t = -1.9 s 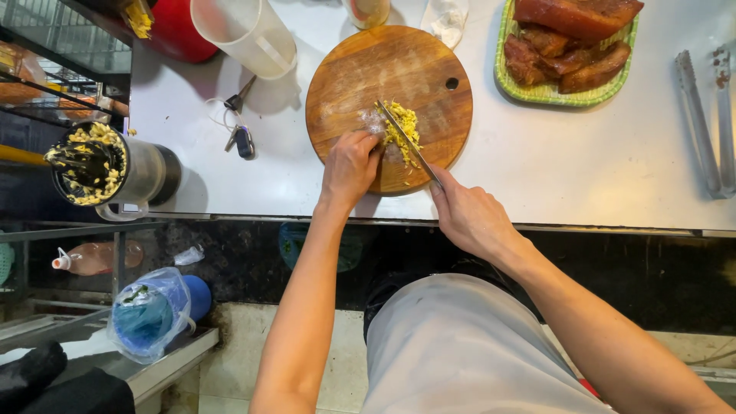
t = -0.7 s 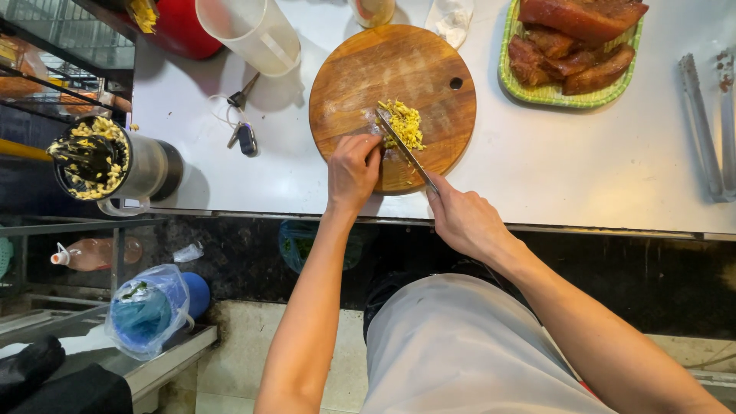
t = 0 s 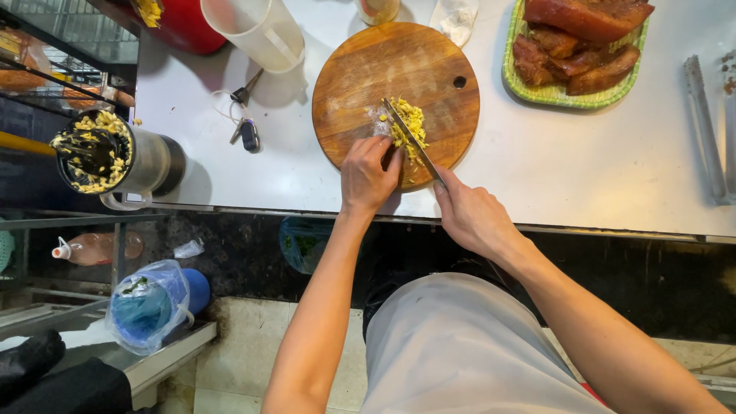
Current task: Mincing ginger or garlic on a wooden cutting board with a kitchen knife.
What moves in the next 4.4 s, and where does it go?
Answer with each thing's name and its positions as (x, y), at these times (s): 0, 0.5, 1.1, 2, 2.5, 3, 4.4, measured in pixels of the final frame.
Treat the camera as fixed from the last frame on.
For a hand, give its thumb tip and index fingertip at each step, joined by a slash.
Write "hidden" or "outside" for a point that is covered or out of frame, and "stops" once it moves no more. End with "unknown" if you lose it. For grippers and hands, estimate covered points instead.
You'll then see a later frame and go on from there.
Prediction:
cleaver with wooden handle: (424, 159) (425, 159) (421, 162) (404, 159) stops
left hand: (397, 151)/(390, 139) (391, 155)/(388, 142) (385, 148)/(384, 132) (387, 163)/(385, 154) (387, 158)/(386, 154) (388, 161)/(386, 155) (381, 168)/(382, 160)
right hand: (437, 190)/(435, 166) (438, 190)/(436, 169) (435, 193)/(432, 171) (437, 210)/(427, 165) (434, 209)/(426, 164) (432, 208)/(422, 163) (424, 188)/(421, 160)

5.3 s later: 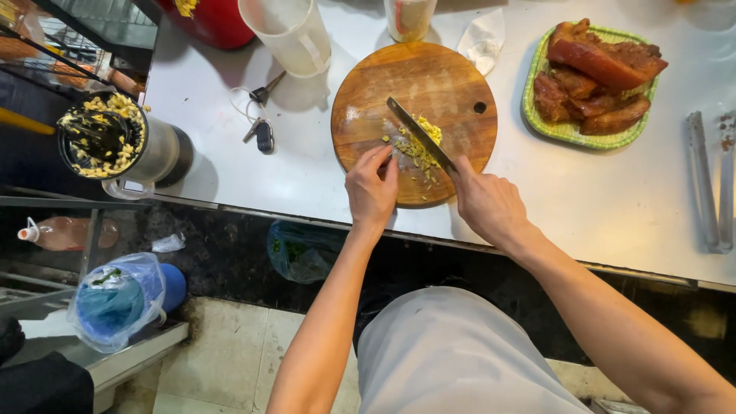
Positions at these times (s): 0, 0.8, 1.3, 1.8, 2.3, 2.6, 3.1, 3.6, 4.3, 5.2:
cleaver with wooden handle: (438, 153) (432, 138) (453, 145) (463, 149) (465, 152) (455, 159) (461, 149) (441, 157) (444, 158) (438, 163)
pile of chopped yellow ginger: (419, 146) (419, 146) (434, 143) (441, 142) (438, 140) (438, 141) (440, 141) (443, 145) stops
left hand: (394, 158)/(389, 146) (411, 165)/(410, 156) (422, 132)/(432, 124) (444, 152)/(438, 126) (436, 148)/(432, 138) (425, 143)/(426, 146) (433, 146)/(431, 137) (423, 153)/(423, 155) (421, 155)/(421, 146) (418, 157)/(420, 157)
right hand: (454, 175)/(460, 168) (448, 163)/(460, 161) (464, 185)/(468, 162) (471, 183)/(474, 172) (475, 187)/(475, 170) (464, 193)/(470, 181) (468, 184)/(470, 174) (456, 189)/(459, 171) (471, 210)/(458, 150) (460, 214)/(448, 153)

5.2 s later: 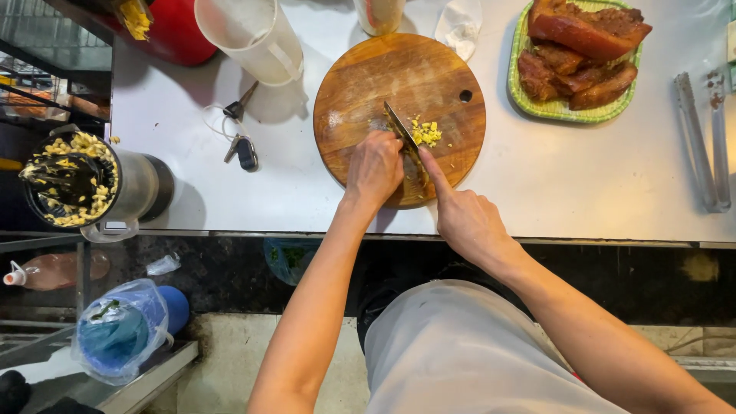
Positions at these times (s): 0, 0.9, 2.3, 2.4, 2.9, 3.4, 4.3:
cleaver with wooden handle: (419, 156) (414, 156) (398, 158) (396, 160) (401, 157) (394, 162) (392, 163)
left hand: (397, 152)/(399, 152) (397, 154)/(399, 151) (384, 162)/(383, 155) (388, 163)/(385, 157) (382, 169)/(384, 159) (383, 169)/(385, 168) (381, 168)/(381, 166)
right hand: (447, 207)/(427, 145) (443, 196)/(428, 140) (438, 212)/(411, 151) (436, 212)/(410, 152) (433, 208)/(413, 147) (428, 209)/(405, 154) (427, 212)/(400, 157)

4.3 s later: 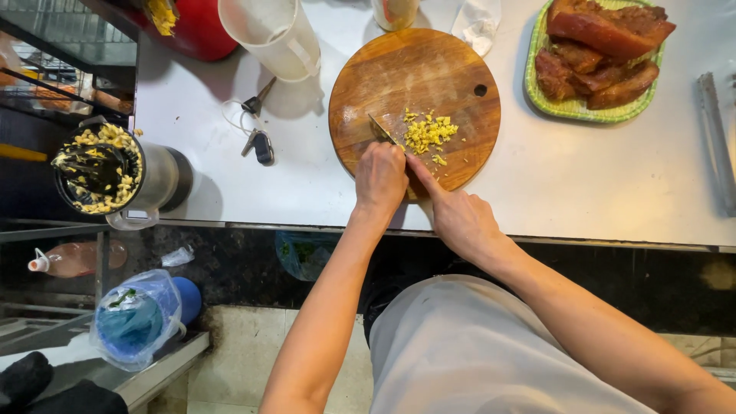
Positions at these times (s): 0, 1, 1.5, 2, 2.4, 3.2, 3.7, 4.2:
cleaver with wooden handle: (408, 160) (463, 148) (502, 175) (475, 162) (501, 174) (448, 165) (465, 194) (409, 180)
pile of chopped yellow ginger: (428, 133) (419, 127) (435, 134) (439, 122) (439, 122) (400, 140) (420, 152) (394, 136)
left hand: (397, 165)/(397, 163) (470, 169)/(473, 129) (427, 131)/(420, 100) (481, 185)/(493, 145) (437, 157)/(442, 129) (358, 109)/(366, 84) (441, 202)/(427, 106) (377, 110)/(383, 78)
right hand: (441, 209)/(416, 155) (470, 187)/(461, 140) (514, 210)/(495, 156) (490, 193)/(499, 115) (515, 198)/(511, 120) (462, 203)/(462, 179) (463, 228)/(476, 207) (400, 218)/(417, 195)

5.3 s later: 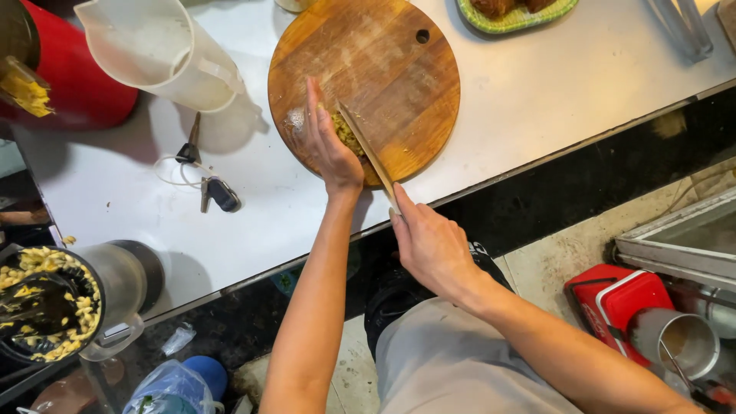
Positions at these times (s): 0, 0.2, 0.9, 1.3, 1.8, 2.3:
cleaver with wooden handle: (383, 176) (410, 140) (466, 180) (407, 177) (386, 185) (426, 180)
pile of chopped yellow ginger: (348, 135) (350, 132) (355, 137) (355, 129) (352, 126) (412, 114)
left hand: (319, 113)/(311, 78) (316, 111)/(311, 80) (314, 113)/(306, 80) (323, 111)/(315, 81) (324, 107)/(320, 77) (406, 94)/(385, 56)
right hand: (400, 218)/(401, 182) (424, 176)/(420, 141) (472, 196)/(468, 210) (417, 191)/(415, 212) (394, 200)/(397, 218) (440, 197)/(435, 215)

